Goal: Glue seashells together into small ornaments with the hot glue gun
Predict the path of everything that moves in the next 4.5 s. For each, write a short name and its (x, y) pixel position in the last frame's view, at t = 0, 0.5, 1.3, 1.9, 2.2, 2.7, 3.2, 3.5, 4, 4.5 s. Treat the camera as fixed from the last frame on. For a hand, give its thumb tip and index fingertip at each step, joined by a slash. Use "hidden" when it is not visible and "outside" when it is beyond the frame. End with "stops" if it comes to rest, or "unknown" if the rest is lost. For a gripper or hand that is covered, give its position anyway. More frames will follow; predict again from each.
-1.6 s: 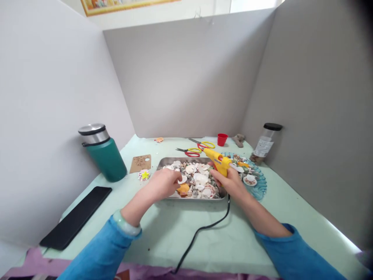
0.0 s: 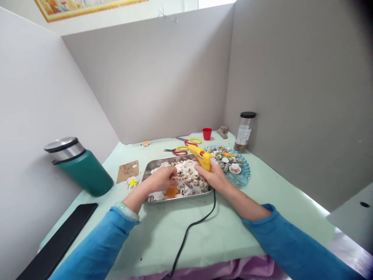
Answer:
yellow hot glue gun: (201, 156) (202, 156) (201, 156) (200, 157) (199, 157) (198, 157) (188, 154) (188, 155) (188, 155) (186, 163)
left hand: (175, 182)/(173, 180) (190, 174)/(184, 176) (180, 173)/(184, 165) (176, 167)/(178, 167) (180, 162)/(183, 162) (175, 162)/(175, 163) (180, 171)/(178, 175) (181, 174)/(181, 171) (179, 171)/(180, 169) (159, 174)/(159, 176)
right hand: (195, 166)/(194, 161) (195, 165)/(194, 160) (194, 167)/(193, 162) (194, 168)/(192, 162) (194, 168)/(192, 162) (194, 168)/(192, 162) (184, 166)/(183, 160) (182, 168)/(182, 162) (182, 170)/(181, 162) (187, 175)/(186, 170)

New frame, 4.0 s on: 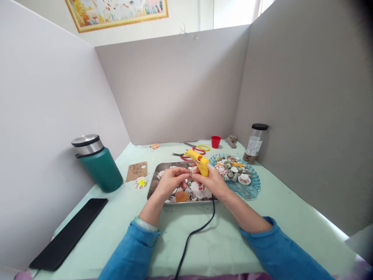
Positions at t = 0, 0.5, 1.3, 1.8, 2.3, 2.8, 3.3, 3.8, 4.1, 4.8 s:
yellow hot glue gun: (200, 161) (196, 169) (203, 160) (204, 160) (202, 160) (205, 160) (207, 159) (212, 156) stops
left hand: (191, 175)/(190, 174) (169, 176)/(169, 178) (179, 174)/(182, 174) (186, 168)/(185, 165) (189, 169)/(188, 167) (192, 172)/(190, 172) (194, 175)/(193, 169) (190, 173)/(193, 172) (194, 173)/(193, 172) (194, 173)/(194, 172)
right hand: (193, 175)/(192, 167) (196, 180)/(195, 175) (197, 173)/(196, 166) (196, 172)/(197, 164) (192, 172)/(193, 163) (194, 171)/(196, 164) (196, 171)/(196, 163) (200, 170)/(200, 161) stops

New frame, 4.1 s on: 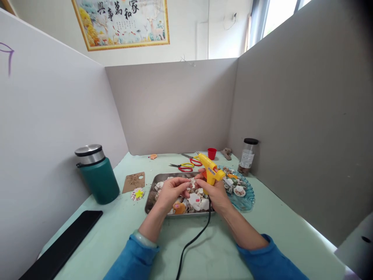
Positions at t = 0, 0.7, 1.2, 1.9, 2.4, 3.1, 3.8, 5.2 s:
yellow hot glue gun: (210, 168) (208, 169) (202, 176) (195, 181) (196, 181) (194, 183) (192, 187) (193, 187)
small white seashell: (192, 181) (193, 182) (180, 173) (176, 172) stops
left hand: (191, 184)/(191, 183) (191, 184)/(191, 184) (178, 176)/(178, 177) (174, 175)/(174, 174) (172, 176)/(173, 174) (175, 174)/(175, 175) stops
right hand: (198, 180)/(200, 171) (197, 179)/(199, 172) (196, 184)/(193, 181) (191, 191)/(189, 186) (191, 192)/(189, 188) (191, 192)/(190, 189) (192, 193)/(191, 194) (194, 193)/(191, 192)

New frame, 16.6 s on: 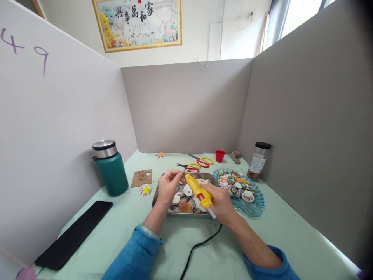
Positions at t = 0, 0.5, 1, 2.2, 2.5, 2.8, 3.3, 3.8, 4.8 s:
yellow hot glue gun: (199, 191) (200, 191) (196, 204) stops
right hand: (201, 195)/(196, 189) (203, 198)/(200, 190) (203, 191)/(200, 186) (199, 177)/(200, 179) (196, 179)/(196, 179) (194, 180)/(195, 181) (194, 180)/(195, 181) (195, 180)/(196, 181) (199, 177)/(199, 179)

